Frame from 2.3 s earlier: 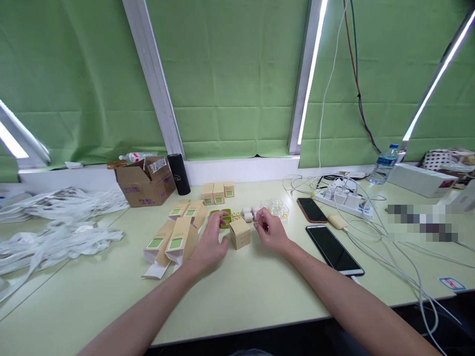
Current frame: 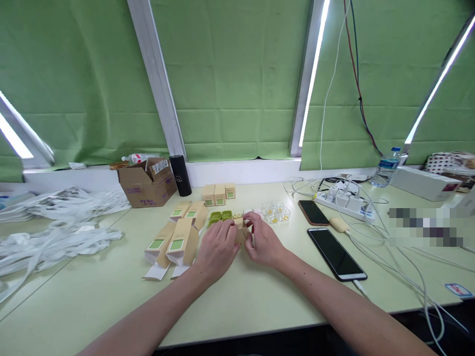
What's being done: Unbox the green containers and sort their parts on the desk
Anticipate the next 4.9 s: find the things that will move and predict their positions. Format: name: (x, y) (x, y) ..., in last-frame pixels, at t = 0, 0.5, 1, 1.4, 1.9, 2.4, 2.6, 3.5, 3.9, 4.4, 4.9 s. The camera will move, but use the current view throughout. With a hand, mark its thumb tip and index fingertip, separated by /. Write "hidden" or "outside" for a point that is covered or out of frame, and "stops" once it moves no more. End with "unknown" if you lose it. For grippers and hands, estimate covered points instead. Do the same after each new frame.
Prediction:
small tan carton with green label: (240, 231) (241, 230) (243, 232) (242, 231) (238, 229) (236, 229) (238, 227) (238, 217) (225, 209) (225, 210) (235, 221)
green square container lid: hidden hidden hidden hidden hidden hidden hidden (252, 217) (252, 223) (246, 234) (248, 236)
clear container base with yellow center: hidden hidden hidden hidden hidden hidden hidden (255, 219) (250, 230) (246, 242) (248, 243)
left hand: (233, 240)/(239, 232) (239, 241)/(237, 223) (238, 241)/(241, 227) (238, 241)/(239, 216) (237, 241)/(237, 215) (238, 240)/(237, 214) (235, 238)/(242, 216) (226, 229)/(236, 210) (218, 222)/(217, 200) (217, 213)/(221, 207) (224, 219)/(231, 214)
right hand: (250, 236)/(244, 218) (253, 221)/(258, 207) (266, 215)/(260, 208) (257, 226)/(247, 222) (253, 230)/(248, 222) (248, 233)/(246, 228) (246, 229)/(247, 230) (258, 210)/(260, 215) (254, 214)/(256, 218) (249, 227)/(247, 228) (245, 224)/(242, 221)

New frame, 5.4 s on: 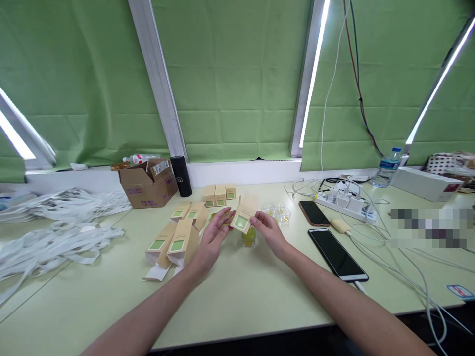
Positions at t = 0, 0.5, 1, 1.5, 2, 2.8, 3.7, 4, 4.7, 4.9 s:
left hand: (231, 225)/(231, 210) (236, 230)/(234, 214) (236, 229)/(233, 215) (237, 232)/(233, 216) (234, 240)/(234, 214) (237, 232)/(235, 212) (240, 233)/(236, 215) (236, 230)/(240, 217) (237, 232)/(234, 214) (231, 225)/(233, 215)
right hand: (250, 217)/(248, 222) (247, 218)/(246, 218) (243, 224)/(243, 218) (243, 225)/(242, 219) (246, 220)/(244, 218) (246, 221)/(244, 218) (248, 218)/(245, 215) (249, 218)/(242, 220) (252, 215)/(245, 219) (255, 212)/(251, 213)

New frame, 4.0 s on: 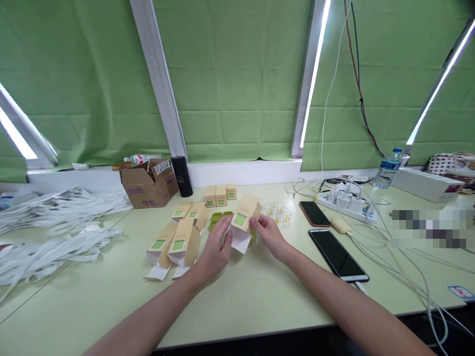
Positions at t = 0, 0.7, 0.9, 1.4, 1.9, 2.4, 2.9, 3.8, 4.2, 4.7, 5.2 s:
small tan carton with green label: (244, 218) (246, 217) (250, 216) (254, 218) (242, 207) (240, 214) (235, 205) (264, 192) stops
left hand: (237, 230)/(241, 217) (238, 232)/(235, 215) (231, 225)/(233, 215) (239, 223)/(239, 223) (224, 209)/(230, 209) (226, 218)/(224, 218) (228, 214)/(222, 219) (229, 211)/(228, 212) (232, 215)/(232, 215) (232, 218)/(234, 217) (246, 244)/(250, 226)
right hand: (249, 218)/(243, 220) (253, 215)/(246, 219) (255, 212)/(252, 213) (255, 214)/(252, 214) (258, 216)/(260, 207) (259, 216)/(259, 208) (248, 217)/(253, 201) unknown

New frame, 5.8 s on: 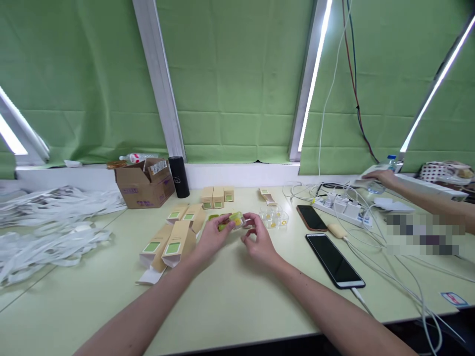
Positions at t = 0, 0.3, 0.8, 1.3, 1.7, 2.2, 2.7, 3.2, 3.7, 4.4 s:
green square container lid: (235, 219) (237, 219) (237, 221) (236, 225) (239, 224) (241, 228) (237, 227) (227, 217) stops
clear container base with yellow center: (240, 222) (241, 224) (242, 222) (243, 226) (246, 224) (247, 226) (245, 227) (246, 224) (276, 206) (285, 224)
left hand: (238, 222)/(236, 217) (238, 223)/(233, 219) (231, 217)/(233, 224) (232, 221)/(231, 221) (234, 226)/(233, 226) (233, 233)/(240, 238) (229, 230)/(235, 232) (220, 216)/(217, 218) (224, 215)/(219, 219) (226, 216)/(219, 220)
right hand: (244, 237)/(244, 218) (238, 232)/(244, 218) (245, 225)/(244, 219) (242, 228)/(244, 214) (242, 235)/(246, 217) (246, 236)/(247, 216) (242, 236)/(241, 217) (248, 234)/(246, 217) (280, 215)/(272, 201) (298, 230)/(288, 218)

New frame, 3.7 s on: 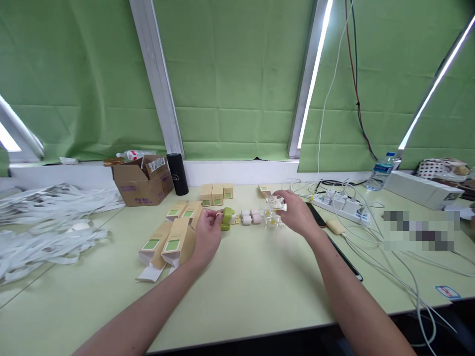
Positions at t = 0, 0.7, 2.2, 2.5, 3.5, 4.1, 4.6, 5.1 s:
green square container lid: (227, 215) (228, 216) (229, 216) (229, 216) (229, 218) (241, 220) (236, 220) (234, 220)
clear container base with yellow center: (275, 204) (284, 221) (277, 224) (276, 225) (283, 225) stops
left hand: (223, 212)/(218, 217) (225, 213)/(219, 217) (225, 213)/(219, 218) (225, 214)/(219, 217) (231, 219)/(224, 220) (234, 224)/(228, 215) (237, 228)/(233, 215) (235, 226)/(232, 212)
right hand: (279, 212)/(272, 198) (296, 227)/(287, 215) (278, 227)/(271, 226) (278, 227)/(269, 223) (237, 227)/(237, 211) (236, 231)/(237, 214) (241, 223)/(243, 210) (245, 215)/(247, 204)

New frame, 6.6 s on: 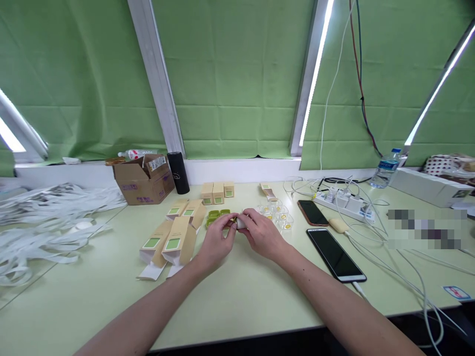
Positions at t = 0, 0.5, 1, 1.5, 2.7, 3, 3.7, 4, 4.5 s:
green square container lid: (235, 222) (235, 222) (236, 220) (240, 220) (227, 209) stops
white inner cap: (241, 222) (240, 221) (241, 219) (247, 211) (256, 209) (255, 217) (259, 224) stops
left hand: (237, 225)/(241, 216) (234, 226)/(240, 216) (235, 223)/(240, 215) (238, 227)/(238, 214) (227, 214)/(223, 204) stops
right hand: (242, 227)/(234, 217) (242, 225)/(236, 218) (243, 223)/(239, 215) (249, 211)/(245, 209) (255, 216)/(253, 204) (263, 224)/(251, 215) (267, 230)/(258, 222) (271, 227)/(258, 215) (260, 219)/(256, 218)

